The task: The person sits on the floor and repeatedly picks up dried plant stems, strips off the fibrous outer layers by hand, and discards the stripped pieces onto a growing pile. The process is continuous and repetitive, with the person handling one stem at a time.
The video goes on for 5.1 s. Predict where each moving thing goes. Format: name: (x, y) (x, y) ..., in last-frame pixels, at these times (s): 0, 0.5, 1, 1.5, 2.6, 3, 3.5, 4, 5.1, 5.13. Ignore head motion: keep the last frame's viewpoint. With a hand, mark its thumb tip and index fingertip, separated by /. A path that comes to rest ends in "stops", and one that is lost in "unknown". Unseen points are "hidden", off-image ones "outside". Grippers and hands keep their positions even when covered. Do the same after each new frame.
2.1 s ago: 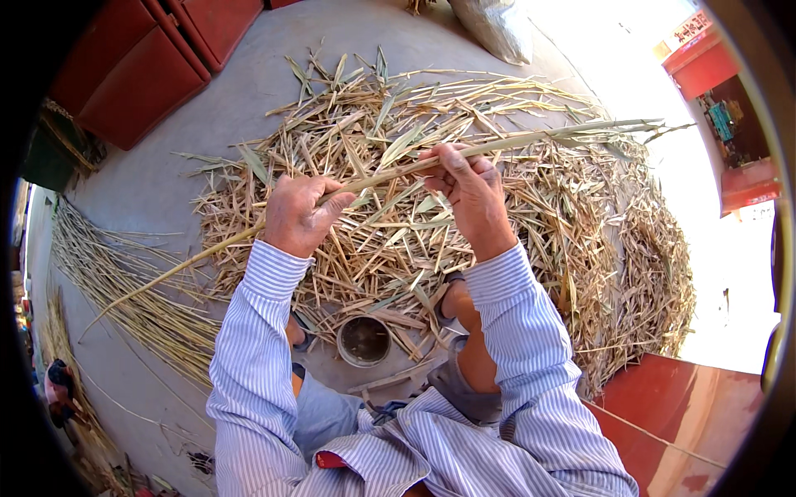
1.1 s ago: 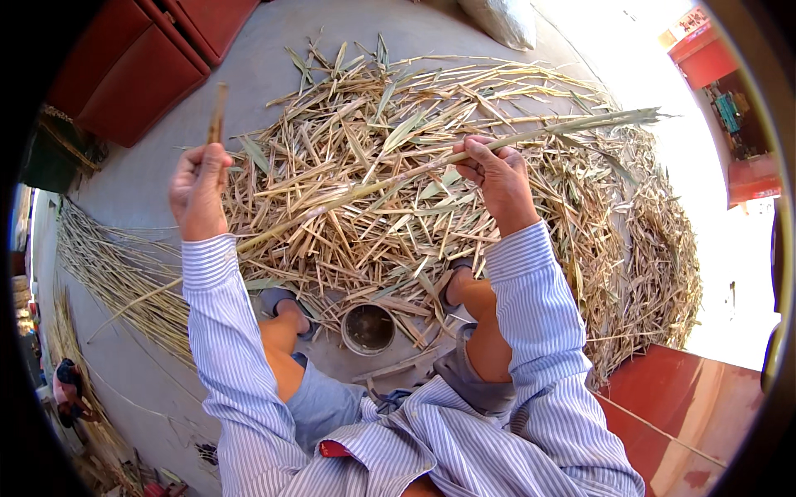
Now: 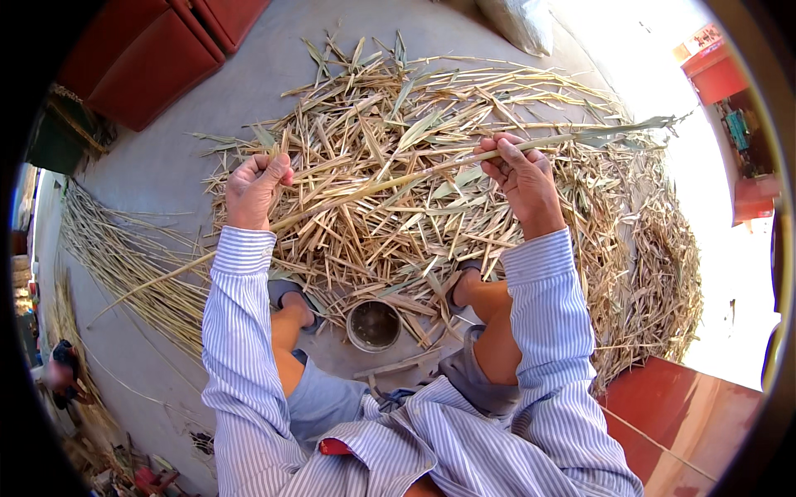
long dried reed stem with green leaves: (373, 189) (362, 171) (361, 177) (362, 180) (363, 173) (370, 186) (367, 185) (375, 176) stops
left hand: (285, 156)/(282, 164) (337, 196)/(319, 177) (304, 168)/(298, 166) (334, 198)/(317, 195) (380, 181)/(368, 170) (325, 128)/(323, 137) (347, 173)/(337, 161) (343, 156)/(336, 158) (336, 153)/(332, 153) (328, 143)/(325, 145)
right hand: (506, 139)/(495, 134) (498, 123)/(486, 129) (499, 124)/(492, 134) (509, 123)/(499, 132) (439, 148)/(428, 148) (456, 155)/(449, 157) (483, 148)/(476, 149) (496, 144)/(489, 146) (514, 135)/(504, 146) (513, 135)/(504, 146)

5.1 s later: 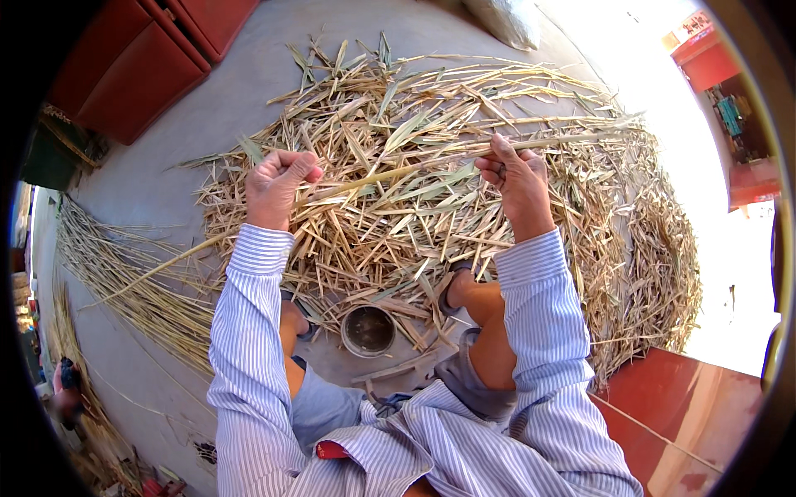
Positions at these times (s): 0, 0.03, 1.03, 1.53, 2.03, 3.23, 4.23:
long dried reed stem with green leaves: (361, 183) (363, 180) (349, 176) (354, 184) (342, 187) (342, 174) (223, 212)
left hand: (317, 163)/(313, 163) (308, 153)/(305, 155) (361, 178)/(354, 174) (207, 135)/(210, 161) (315, 185)/(308, 177) (311, 161)/(304, 158) (365, 177)/(347, 174)
right hand: (498, 133)/(489, 145) (497, 134)/(488, 146) (464, 145)/(452, 141) (486, 147)/(476, 146) (499, 143)/(488, 138) (514, 129)/(498, 134) (400, 157)/(391, 151)

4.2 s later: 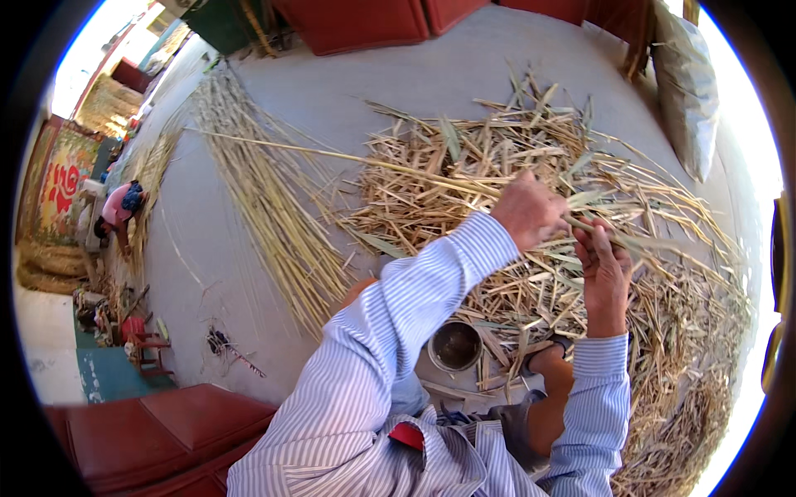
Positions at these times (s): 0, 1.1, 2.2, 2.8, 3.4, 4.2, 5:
long dried reed stem with green leaves: (429, 175) (522, 204) (546, 216) (569, 201) (555, 207) (548, 217) (538, 212)
left hand: (567, 228)/(554, 216) (536, 200)/(529, 183) (539, 162)/(526, 147) (570, 210)/(564, 202) (581, 231)/(577, 217) (604, 257)/(597, 240) (591, 193)/(576, 188)
right hand: (601, 230)/(594, 220) (643, 252)/(634, 250) (670, 264)/(658, 270) (679, 271)/(665, 273) (667, 263)/(653, 261) (656, 262)/(634, 252) (638, 262)/(619, 248)

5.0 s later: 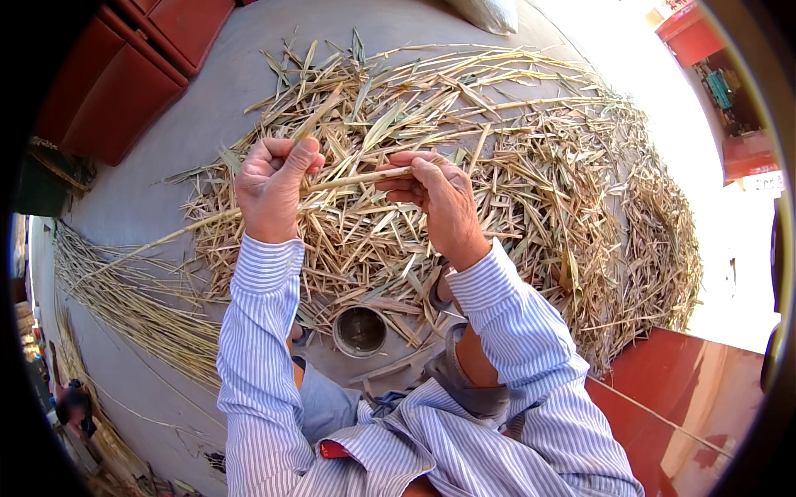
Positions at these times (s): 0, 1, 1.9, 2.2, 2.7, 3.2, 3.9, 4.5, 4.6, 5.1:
long dried reed stem with green leaves: (280, 196) (265, 202) (185, 194) (190, 210) (162, 275) hidden hidden hidden hidden hidden
long tan reed stem with thin tip: hidden hidden hidden hidden hidden hidden hidden hidden (427, 142) (426, 120)
left hand: (312, 140)/(301, 146) (317, 197)/(302, 194) (324, 172)/(306, 175) (301, 189)/(291, 183) (245, 204)/(238, 197) (260, 215)/(252, 206) (285, 240)/(279, 224) (311, 249)/(305, 231) (314, 252)/(309, 232) (306, 231)/(299, 210)
right hand: (425, 160)/(398, 160) (420, 152)/(404, 149) (442, 150)/(432, 154) (401, 164)/(398, 169) (255, 255)/(254, 245) (185, 349)/(185, 345) (393, 148)/(393, 147) (389, 160)/(389, 159) (388, 152)/(389, 152) (446, 96)/(444, 100)

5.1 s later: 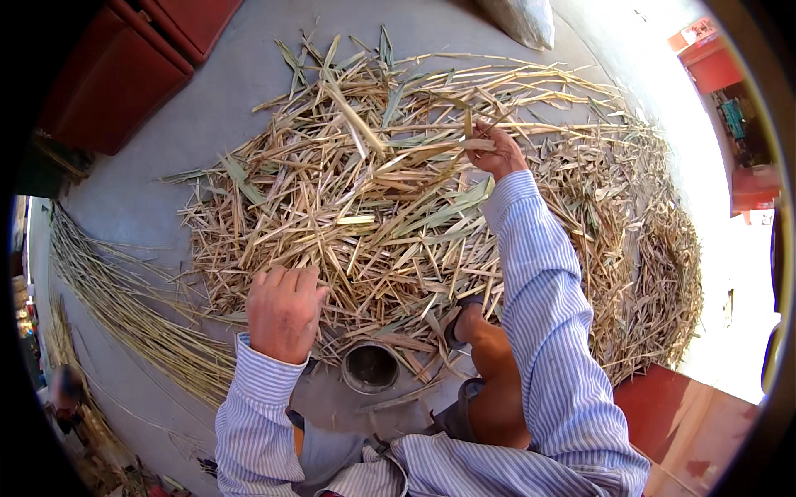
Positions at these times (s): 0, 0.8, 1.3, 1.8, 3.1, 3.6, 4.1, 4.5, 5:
long tan reed stem with thin tip: (454, 144) (473, 170) (477, 175) (525, 205) (485, 177) (484, 195) (516, 191) (447, 215) (444, 197)
left hand: (323, 295)/(314, 270) (266, 271)/(238, 242) (93, 249)/(103, 251) (312, 271)/(290, 243) (247, 238)/(220, 214) (186, 227)/(191, 227) (355, 247)/(337, 225) (358, 260)/(338, 239) (154, 215)/(165, 211)
right hand: (479, 119)/(477, 123) (560, 159)/(555, 163) (599, 169)/(595, 170) (616, 174)/(612, 178) (615, 172)/(604, 171) (612, 172)/(603, 167) (479, 187)/(465, 182) (467, 195)/(452, 196) (534, 177)/(518, 172)

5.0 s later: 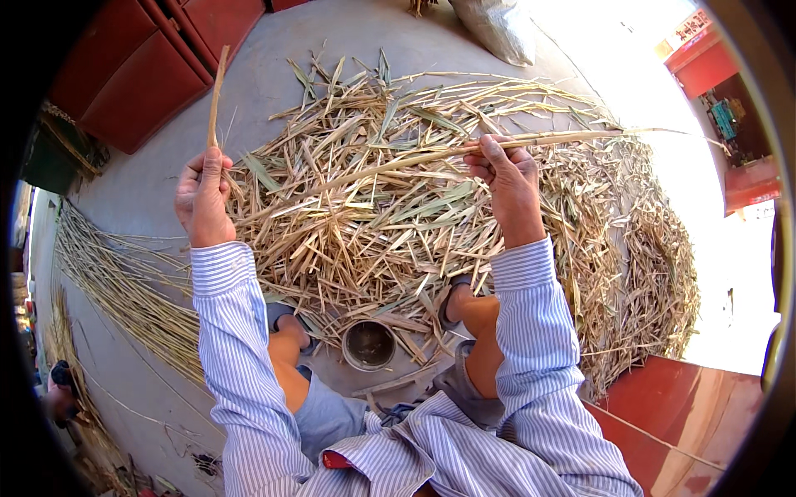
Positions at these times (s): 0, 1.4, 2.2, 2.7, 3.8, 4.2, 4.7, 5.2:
long tan reed stem with thin tip: (429, 157) (405, 176) (406, 177) (341, 180) (412, 172) (394, 162) (383, 174) (378, 175)
left hand: (221, 151)/(225, 155) (311, 178)/(305, 180) (261, 160)/(250, 163) (305, 195)/(297, 193) (370, 198)/(347, 187) (298, 204)/(285, 196) (331, 203)/(322, 200) (328, 199)/(316, 187)
right hand: (490, 137)/(482, 139) (461, 147)/(452, 149) (464, 147)/(457, 154) (506, 136)/(502, 143) (428, 154)/(420, 156) (494, 138)/(486, 141) (444, 149)/(434, 148) (450, 151)/(441, 151)

